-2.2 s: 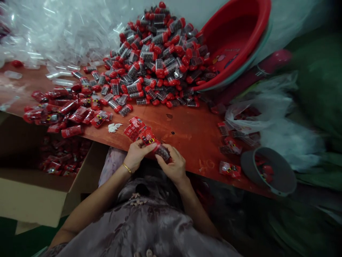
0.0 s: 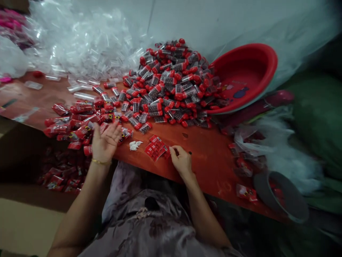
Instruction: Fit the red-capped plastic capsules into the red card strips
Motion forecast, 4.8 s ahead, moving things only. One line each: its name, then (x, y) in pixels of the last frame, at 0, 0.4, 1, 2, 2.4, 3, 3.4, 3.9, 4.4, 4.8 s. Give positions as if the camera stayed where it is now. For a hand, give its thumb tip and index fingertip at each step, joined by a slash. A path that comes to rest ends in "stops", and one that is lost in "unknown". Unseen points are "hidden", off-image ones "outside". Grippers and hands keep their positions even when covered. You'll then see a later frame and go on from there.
stack of red printed sleeves: (156, 148) (160, 150) (161, 150) (155, 149) (152, 149) (157, 152) (158, 154) (162, 154) (161, 147) (165, 149)
left hand: (99, 121)/(115, 123) (161, 141)/(161, 141) (160, 142)/(160, 143) (153, 158)/(149, 155) (150, 153)/(146, 145) (149, 152)/(151, 153) (150, 154)/(149, 156) (154, 148)/(150, 143) (158, 153)/(156, 148) (159, 148)/(157, 145)
right hand: (171, 148)/(170, 149) (170, 150)/(168, 151) (171, 150)/(168, 152) (157, 154)/(162, 147) (154, 156)/(158, 148) (160, 155)/(155, 152) (157, 157)/(157, 150) (173, 142)/(171, 143) (166, 151)/(163, 144) (173, 150)/(173, 146)

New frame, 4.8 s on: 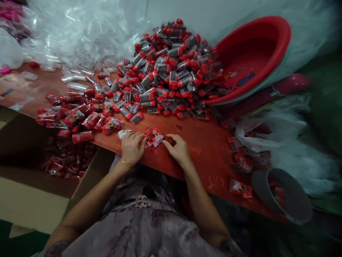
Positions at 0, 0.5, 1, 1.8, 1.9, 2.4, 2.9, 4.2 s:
red printed sleeve: (155, 136) (157, 137) (159, 134) (127, 128) (126, 128) (143, 132) (156, 138) (153, 134)
red-capped plastic capsule: hidden hidden hidden (137, 117) (136, 117) (166, 124) (167, 153) (161, 145)
left hand: (146, 138)/(146, 135) (156, 135)/(156, 134) (159, 135)/(156, 126) (128, 123)/(127, 127) (125, 122)/(126, 128) (138, 125)/(138, 132) (155, 134)/(153, 140) (163, 139)/(162, 138)
right hand: (163, 141)/(164, 137) (167, 141)/(164, 142) (164, 133)/(159, 135) (133, 119)/(141, 119) (132, 118)/(140, 113) (167, 128)/(164, 125) (173, 155)/(169, 156) (159, 148)/(154, 149)

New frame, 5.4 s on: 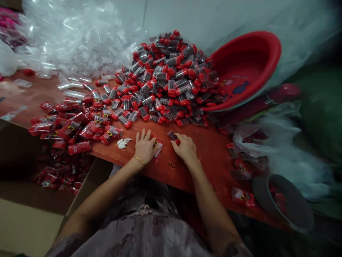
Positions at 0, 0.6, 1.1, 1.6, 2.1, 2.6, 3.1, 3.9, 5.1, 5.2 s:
red-capped plastic capsule: (174, 138) (181, 147) (181, 147) (181, 155) (177, 155) (176, 173) (170, 168) (164, 155) hidden hidden
red printed sleeve: hidden (156, 145) (159, 146) (159, 146) (159, 149) (163, 153) (161, 153) (156, 146) hidden hidden
left hand: (160, 146)/(158, 140) (156, 144)/(158, 137) (166, 146)/(160, 146) (163, 143)/(158, 147) (160, 146)/(155, 150) (164, 150)/(159, 155) (167, 155)/(162, 152) (167, 152)/(162, 152) (153, 145)/(153, 141) (154, 146)/(156, 142)
right hand: (173, 141)/(174, 134) (160, 142)/(157, 144) (164, 145)/(160, 152) (187, 155)/(178, 146) (180, 159)/(177, 153) (182, 172)/(175, 174) (176, 164)/(168, 166) (166, 159)/(165, 158) (164, 149)/(166, 144) (158, 145)/(158, 144)

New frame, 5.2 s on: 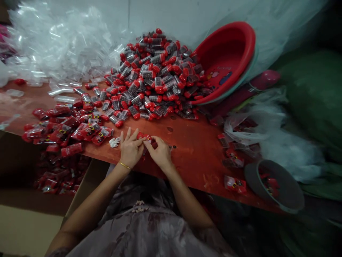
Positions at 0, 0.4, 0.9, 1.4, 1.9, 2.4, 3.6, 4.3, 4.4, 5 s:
red-capped plastic capsule: (161, 144) (167, 146) (166, 146) (162, 161) (157, 159) (155, 153) (148, 156) (150, 156) (152, 153) (146, 145)
red printed sleeve: (147, 140) (144, 140) (145, 141) (151, 145) (149, 144) (149, 142) (142, 146) (145, 141) (148, 139) (138, 138)
left hand: (144, 142)/(146, 138) (149, 139)/(148, 141) (148, 136)/(144, 140) (152, 143)/(151, 146) (154, 148)/(152, 149) (155, 147)/(153, 149) (155, 147)/(155, 149) (155, 148)/(158, 149) (154, 146)/(156, 148) (146, 143)/(149, 149)
right hand: (147, 141)/(148, 140) (149, 137)/(146, 146) (168, 151)/(171, 146) (168, 161)/(171, 177) (164, 157)/(166, 172) (163, 155)/(159, 167) (153, 156)/(151, 168) (156, 152)/(152, 163) (158, 154)/(154, 163) (147, 151)/(145, 158)

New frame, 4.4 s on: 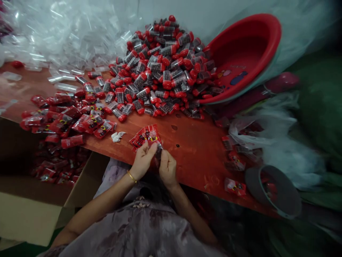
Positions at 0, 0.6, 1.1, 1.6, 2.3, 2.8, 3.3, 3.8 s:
red-capped plastic capsule: (158, 151) (152, 143) hidden hidden hidden hidden hidden hidden
red printed sleeve: (153, 136) (143, 134) hidden hidden hidden hidden hidden hidden
left hand: (159, 144)/(160, 146) (152, 141)/(153, 146) (58, 115)/(75, 109) (149, 140)/(150, 134) (144, 140)/(146, 137) (149, 136)/(148, 136) (152, 135)/(147, 139) (147, 134)/(143, 138)
right hand: (162, 152)/(157, 161) (152, 148)/(148, 155) (143, 104)/(151, 90) (163, 126)/(163, 117) (157, 144)/(154, 142) (156, 136)/(153, 144) (161, 136)/(156, 138) (167, 146)/(175, 146)

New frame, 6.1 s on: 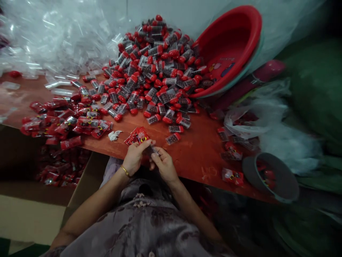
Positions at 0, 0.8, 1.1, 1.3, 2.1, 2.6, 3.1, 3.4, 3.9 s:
red-capped plastic capsule: (173, 138) (170, 144) (172, 149) (173, 149) (173, 150) (179, 145) (178, 145) (174, 145) (167, 159)
red printed sleeve: hidden hidden hidden hidden (144, 142) (149, 137) (149, 138) (154, 140) (156, 144)
left hand: (153, 141)/(154, 143) (70, 108)/(89, 112) (120, 134)/(117, 132) (116, 132)/(116, 133) (144, 136)/(145, 132) (150, 142)/(149, 141) (151, 134)/(147, 139) (155, 136)/(153, 139) (158, 142)/(155, 146)
right hand: (153, 153)/(150, 152) (167, 142)/(170, 137) (169, 147)/(170, 142) (169, 146)/(171, 141) (168, 146)/(168, 140) (155, 139)/(150, 143) (173, 140)/(173, 147) (172, 145)/(176, 146) (167, 161)/(167, 158)

